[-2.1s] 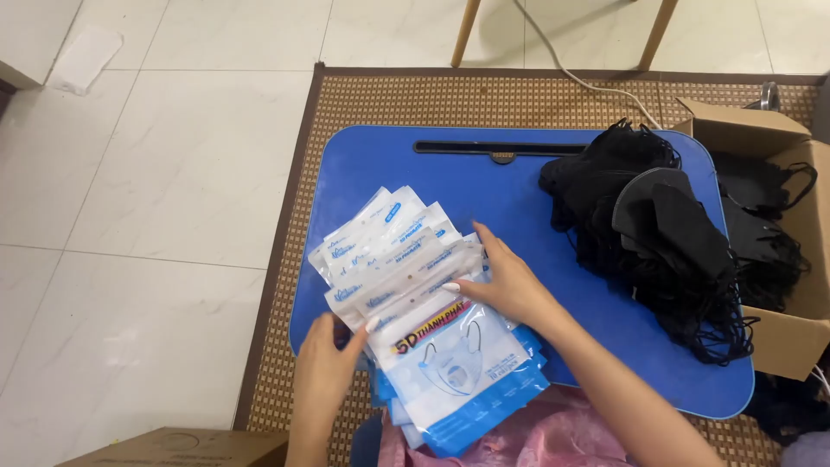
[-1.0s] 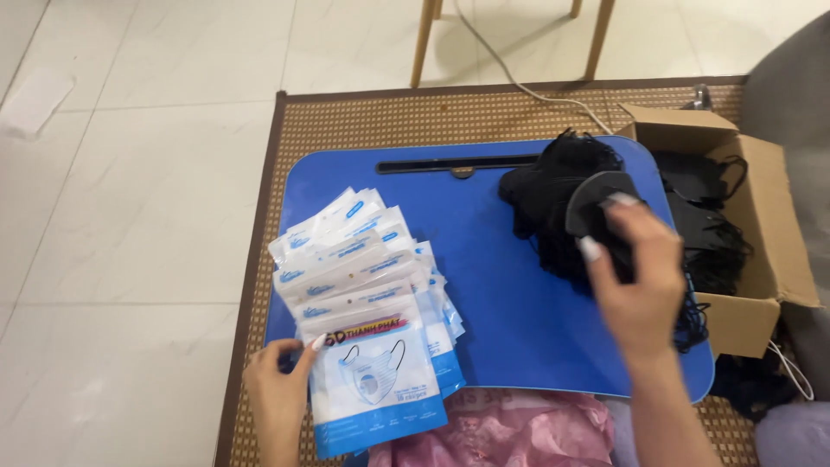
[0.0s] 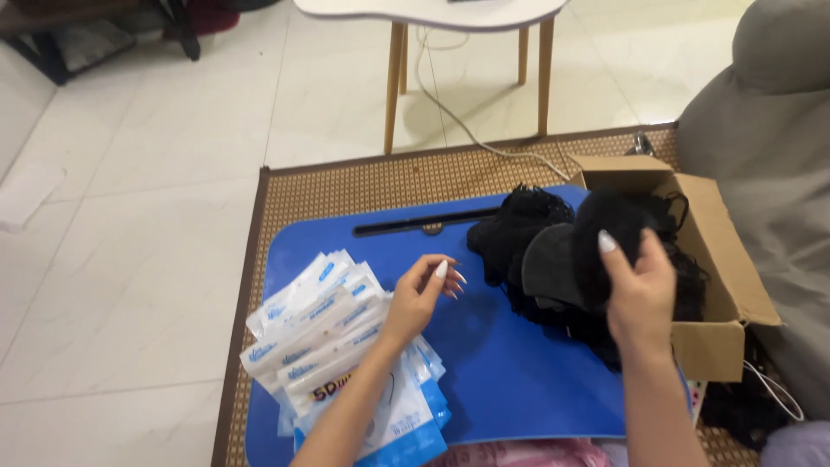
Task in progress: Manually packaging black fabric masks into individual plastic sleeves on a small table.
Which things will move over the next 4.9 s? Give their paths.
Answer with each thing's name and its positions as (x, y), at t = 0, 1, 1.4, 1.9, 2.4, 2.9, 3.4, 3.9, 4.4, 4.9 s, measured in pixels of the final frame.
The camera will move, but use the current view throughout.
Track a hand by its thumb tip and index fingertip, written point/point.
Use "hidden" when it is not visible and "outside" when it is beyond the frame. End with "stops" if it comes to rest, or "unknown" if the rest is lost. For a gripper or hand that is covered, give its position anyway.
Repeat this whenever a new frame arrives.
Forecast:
stack of black fabric masks: (607, 244) (462, 300) (476, 314) (473, 308) (473, 307) (466, 286) (476, 312) (469, 302) (475, 301) (476, 301)
black fabric mask: (551, 265) (551, 265) (551, 265) (560, 260) (618, 254) (456, 325) (478, 298) (469, 281) hidden hidden
left hand: (444, 273)/(455, 263) (432, 273)/(461, 256) (454, 295)/(477, 291) (445, 284)/(469, 286) (454, 287)/(470, 290) (443, 278)/(469, 269) (443, 283)/(464, 286) (434, 275)/(462, 273) (448, 284)/(466, 283) (450, 285)/(467, 285)
right hand: (606, 243)/(609, 222) (533, 309)/(536, 274) (507, 298)/(506, 282) (526, 294)/(560, 250) (655, 282)/(641, 321) (499, 316)/(491, 321) (526, 281)/(514, 259) (497, 306)/(465, 304) (539, 305)/(554, 248) (571, 292)/(567, 271)

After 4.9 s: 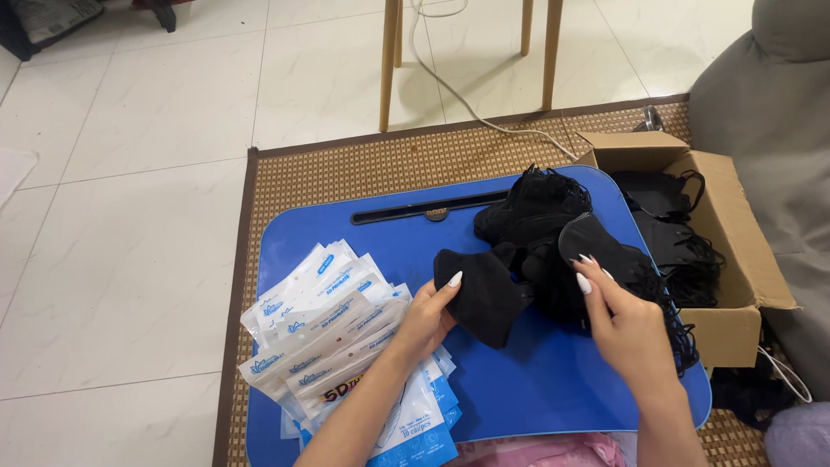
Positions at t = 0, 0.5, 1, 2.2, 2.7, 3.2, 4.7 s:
black fabric mask: (594, 252) (640, 265) (479, 276) hidden hidden hidden hidden
black fabric mask: hidden (599, 259) (599, 259) (637, 241) (489, 268) hidden hidden
right hand: (585, 288)/(581, 265) (656, 281)/(665, 245) (500, 330)/(472, 302) (653, 277)/(660, 241) (478, 317)/(471, 286) (573, 276)/(582, 238) (577, 281)/(592, 252)

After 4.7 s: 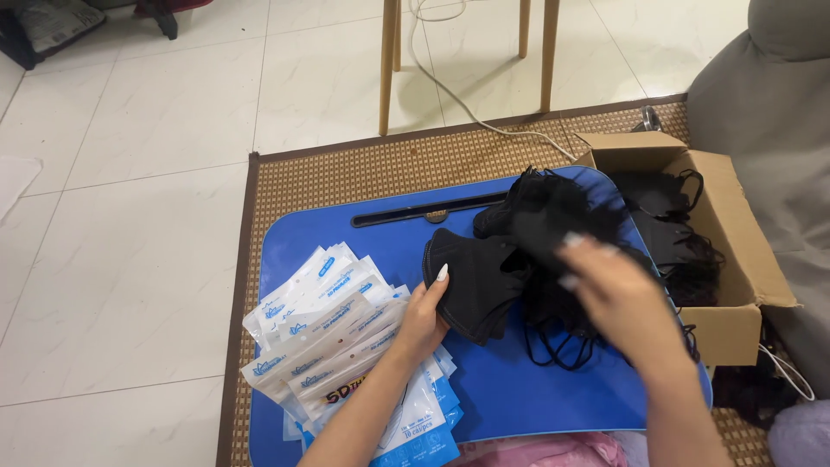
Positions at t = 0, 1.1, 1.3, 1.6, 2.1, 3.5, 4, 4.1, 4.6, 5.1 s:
black fabric mask: (558, 236) (614, 234) (615, 232) (534, 242) (471, 263) hidden hidden hidden hidden hidden
black fabric mask: hidden hidden hidden hidden (568, 246) (580, 245) (502, 245) (471, 265) hidden hidden
right hand: (575, 280)/(589, 251) (652, 247)/(648, 244) (650, 252)/(649, 236) (547, 277)/(538, 254) (450, 312)/(448, 293) (618, 260)/(613, 230) (503, 291)/(488, 279) (474, 306)/(448, 286) (528, 279)/(529, 241) (557, 281)/(567, 239)

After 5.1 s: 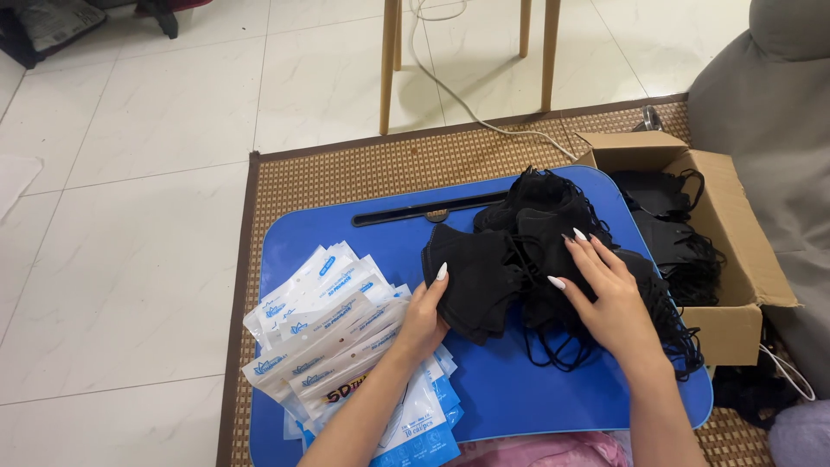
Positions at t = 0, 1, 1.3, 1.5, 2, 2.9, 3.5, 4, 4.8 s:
black fabric mask: (560, 246) (562, 248) (561, 248) (562, 248) (567, 246) (471, 261) hidden hidden hidden
black fabric mask: hidden hidden hidden hidden hidden (563, 252) (563, 252) (564, 242) (477, 263)
left hand: (443, 272)/(466, 269) (444, 272)/(468, 269) (443, 274)/(467, 271) (443, 274)/(466, 272) (444, 273)/(466, 272) (439, 277)/(463, 273) (440, 272)/(459, 262) (443, 274)/(459, 261) (418, 267)/(461, 261)
right hand: (557, 280)/(567, 239) (566, 288)/(566, 246) (574, 296)/(569, 256) (576, 304)/(569, 259) (579, 303)/(569, 264) (476, 300)/(466, 280) (539, 274)/(546, 237) (593, 274)/(582, 250) (455, 296)/(447, 266)

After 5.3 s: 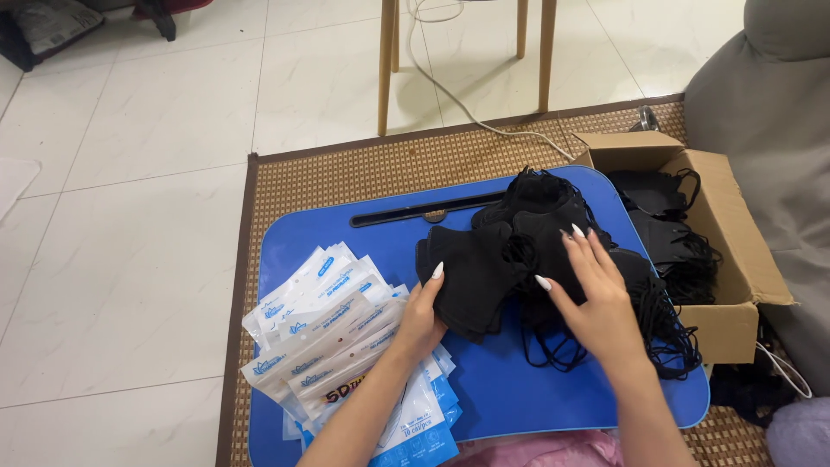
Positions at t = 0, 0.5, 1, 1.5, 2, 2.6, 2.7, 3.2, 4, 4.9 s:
black fabric mask: (558, 249) (561, 239) (558, 247) (556, 250) (570, 250) (500, 247) (466, 263) hidden hidden hidden
black fabric mask: hidden hidden hidden hidden hidden hidden (565, 253) (565, 253) (559, 249) (458, 264)
right hand: (545, 280)/(563, 236) (567, 274)/(565, 251) (576, 273)/(575, 262) (558, 294)/(565, 247) (611, 260)/(605, 251) (506, 289)/(504, 261) (474, 315)/(461, 285) (509, 296)/(503, 267) (574, 280)/(576, 244) (452, 339)/(468, 262)

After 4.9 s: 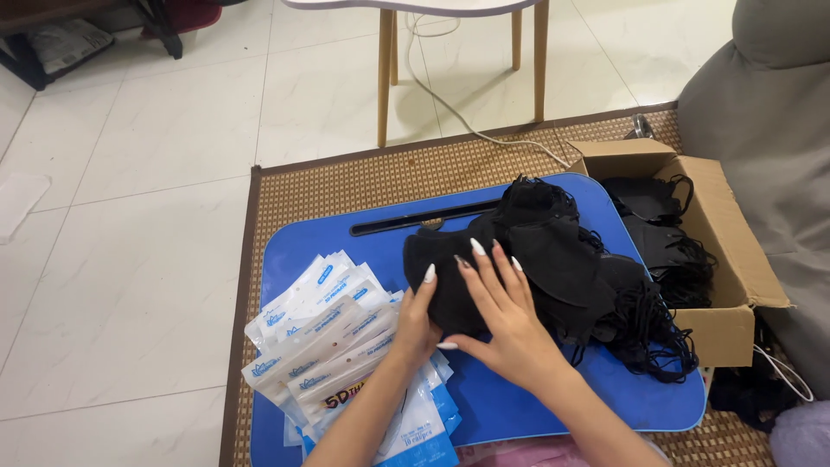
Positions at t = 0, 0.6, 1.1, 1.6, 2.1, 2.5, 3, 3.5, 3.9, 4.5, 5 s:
stack of black fabric masks: (454, 276) (450, 252) (478, 271) (486, 259) (480, 263) (469, 259) (472, 272) (495, 265) (540, 263) (556, 265) (558, 265)
left hand: (432, 277)/(451, 270) (420, 251)/(446, 240) (423, 244)/(424, 210) (459, 259)/(460, 235) (457, 259)/(460, 235) (452, 252)/(452, 233) (473, 263)/(465, 238) (460, 296)/(427, 245) (372, 389)/(355, 353) (372, 376)/(358, 347) (373, 371)/(355, 345)
right hand: (449, 342)/(463, 266) (502, 312)/(508, 284) (484, 300)/(487, 275) (498, 284)/(502, 288) (504, 265)/(537, 214) (508, 262)/(551, 217) (480, 293)/(485, 250) (510, 273)/(509, 238) (555, 268)/(544, 241) (571, 271)/(561, 243) (574, 270)/(563, 245)

